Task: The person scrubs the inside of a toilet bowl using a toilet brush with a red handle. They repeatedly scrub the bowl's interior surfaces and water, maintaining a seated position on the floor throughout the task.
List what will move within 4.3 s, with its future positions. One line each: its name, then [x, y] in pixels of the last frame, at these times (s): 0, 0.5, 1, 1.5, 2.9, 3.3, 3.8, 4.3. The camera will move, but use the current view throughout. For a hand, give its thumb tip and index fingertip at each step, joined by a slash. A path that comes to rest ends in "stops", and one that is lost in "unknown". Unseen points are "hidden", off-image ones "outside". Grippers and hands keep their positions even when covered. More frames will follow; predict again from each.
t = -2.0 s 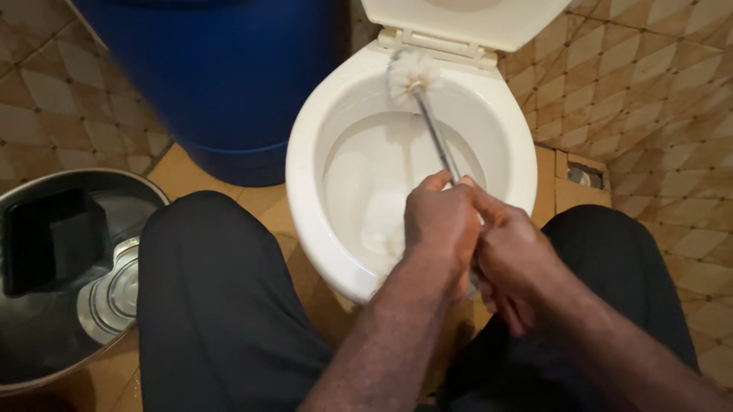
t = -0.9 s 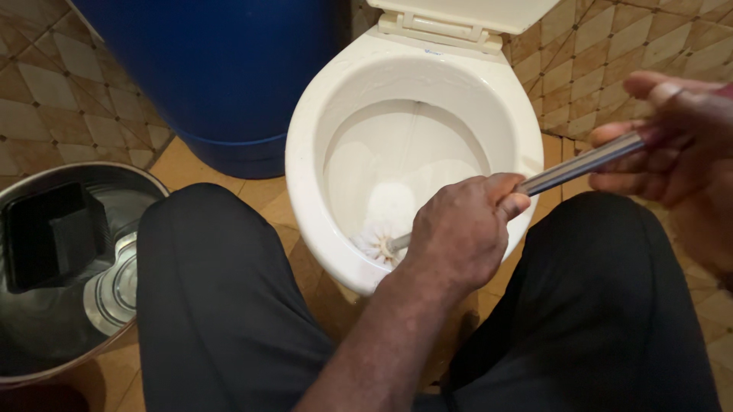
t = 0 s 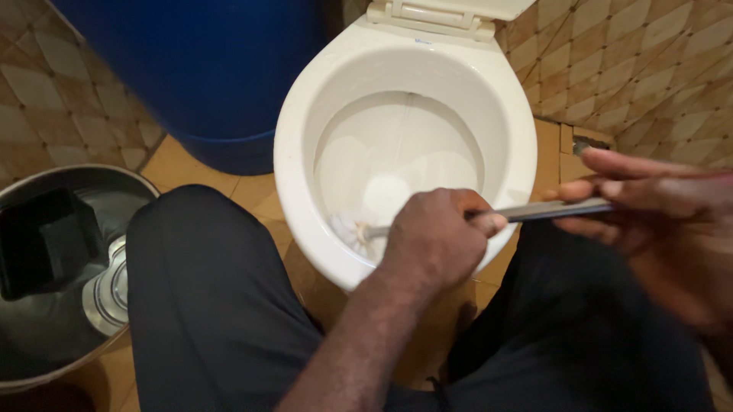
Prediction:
toilet brush with red handle: [515, 214] [478, 203] [464, 201] [446, 211] [426, 203] [428, 205] [414, 195] [434, 197]
left hand: [492, 222]/[482, 227] [443, 232]/[461, 205] [436, 211]/[437, 216] [469, 231]/[455, 223] [436, 235]/[413, 213] [439, 236]/[420, 213] [437, 237]/[414, 205] [436, 231]/[416, 203]
right hand: [634, 183]/[599, 162] [608, 144]/[570, 111] [588, 137]/[556, 124] [469, 184]/[456, 177] [443, 197]/[437, 192] [436, 206]/[432, 196] [422, 188]/[416, 176] [452, 117]/[448, 146]

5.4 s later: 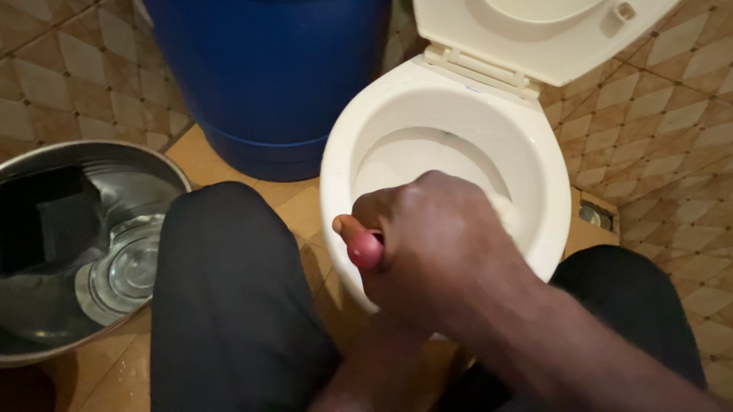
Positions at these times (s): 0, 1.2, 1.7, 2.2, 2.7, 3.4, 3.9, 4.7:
toilet brush with red handle: [429, 231] [436, 241] [431, 233] [453, 209] [459, 221] [460, 258] [463, 248] [475, 251]
left hand: [451, 231]/[459, 222] [388, 233]/[450, 231] [395, 225]/[443, 224] [473, 253]/[454, 231] [479, 259]/[455, 229] [458, 239]/[449, 238] [451, 236]/[445, 226] [485, 242]/[492, 251]
right hand: [342, 222]/[366, 246] [354, 224]/[384, 250] [366, 229]/[388, 248] [441, 194]/[440, 209] [462, 221]/[457, 215] [497, 276]/[465, 247] [474, 270]/[460, 271] [493, 256]/[480, 262]

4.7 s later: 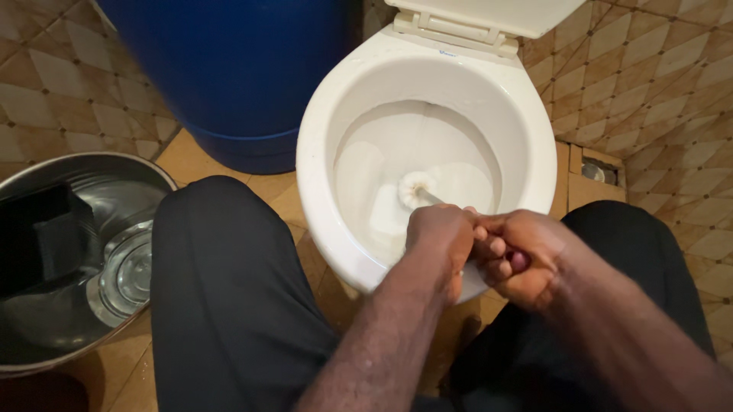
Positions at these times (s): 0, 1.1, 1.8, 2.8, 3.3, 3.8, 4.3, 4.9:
toilet brush with red handle: [460, 219] [483, 210] [484, 240] [515, 220] [507, 217] [504, 212] [494, 209] [491, 189]
left hand: [468, 209]/[477, 217] [486, 222]/[491, 207] [514, 265]/[499, 264] [547, 224]/[516, 221] [529, 220]/[506, 217] [512, 217]/[493, 220] [504, 214]/[489, 213] [491, 219]/[489, 194]
right hand: [479, 221]/[466, 229] [561, 220]/[514, 204] [552, 298]/[528, 263] [661, 210]/[618, 192] [646, 220]/[603, 205] [616, 207]/[574, 183] [619, 222]/[576, 205] [597, 211]/[561, 176]

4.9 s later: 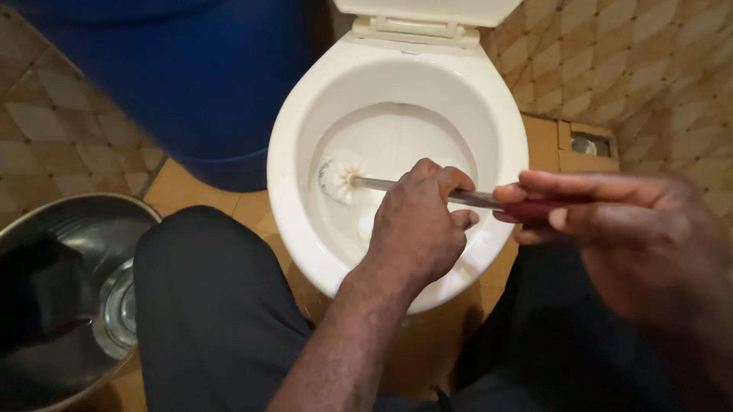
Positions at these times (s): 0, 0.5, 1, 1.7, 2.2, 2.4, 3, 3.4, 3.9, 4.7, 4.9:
toilet brush with red handle: [460, 197] [462, 192] [446, 206] [403, 215] [417, 212] [402, 212] [438, 204] [449, 212] [509, 217] [476, 234] [498, 264]
left hand: [466, 225]/[463, 201] [451, 219]/[444, 192] [445, 218]/[445, 208] [396, 243]/[401, 213] [400, 240]/[406, 211] [402, 239]/[406, 223] [411, 240]/[409, 216] [427, 236]/[423, 219] [459, 236]/[451, 226] [429, 235]/[434, 232] [438, 267]/[440, 263]
right hand: [559, 211]/[523, 180] [602, 204]/[561, 168] [478, 215]/[466, 189] [404, 213]/[403, 198] [424, 159]/[414, 175] [395, 197]/[387, 207] [484, 104]/[457, 138] [504, 115]/[484, 149] [666, 116]/[650, 120] [641, 192]/[611, 189] [665, 233]/[635, 212]

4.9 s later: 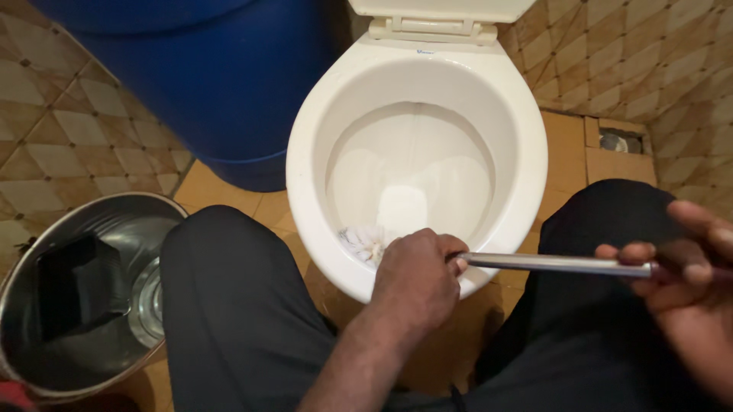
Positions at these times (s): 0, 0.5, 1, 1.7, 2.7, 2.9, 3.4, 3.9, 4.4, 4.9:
toilet brush with red handle: [521, 262] [508, 266] [502, 248] [480, 260] [475, 256] [466, 254] [463, 268] [448, 246] [478, 269] [464, 232]
left hand: [458, 264]/[461, 261] [452, 258]/[446, 249] [450, 248]/[444, 230] [451, 259]/[441, 232] [452, 230]/[445, 229] [447, 230]/[441, 228] [437, 224]/[402, 203] [428, 227]/[395, 211] [430, 230]/[415, 229] [434, 241]/[451, 243]
right hand: [710, 228]/[673, 206] [668, 247]/[621, 215] [674, 245]/[617, 209] [594, 327]/[579, 310] [549, 320]/[528, 284] [525, 317]/[513, 285] [522, 325]/[508, 290] [504, 314]/[493, 285] [571, 342]/[554, 281] [485, 205]/[476, 208]

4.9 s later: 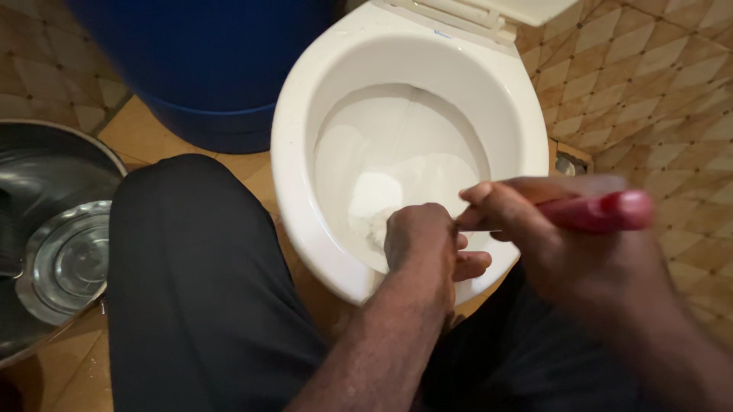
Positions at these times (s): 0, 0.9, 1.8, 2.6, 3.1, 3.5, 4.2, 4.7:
toilet brush with red handle: [467, 223] [472, 206] [463, 209] [526, 204] [531, 210] [516, 201] [445, 220] [574, 193]
left hand: [430, 229]/[441, 233] [459, 219]/[440, 206] [462, 221]/[454, 204] [512, 228]/[490, 216] [512, 221]/[483, 212] [487, 231]/[472, 211] [447, 235]/[435, 206] [453, 244]/[439, 207]
right hand: [509, 196]/[490, 199] [513, 161]/[506, 172] [504, 183]/[491, 188] [655, 119]/[619, 149] [626, 162]/[582, 164] [610, 147]/[584, 163] [453, 225]/[449, 209] [619, 143]/[591, 144]

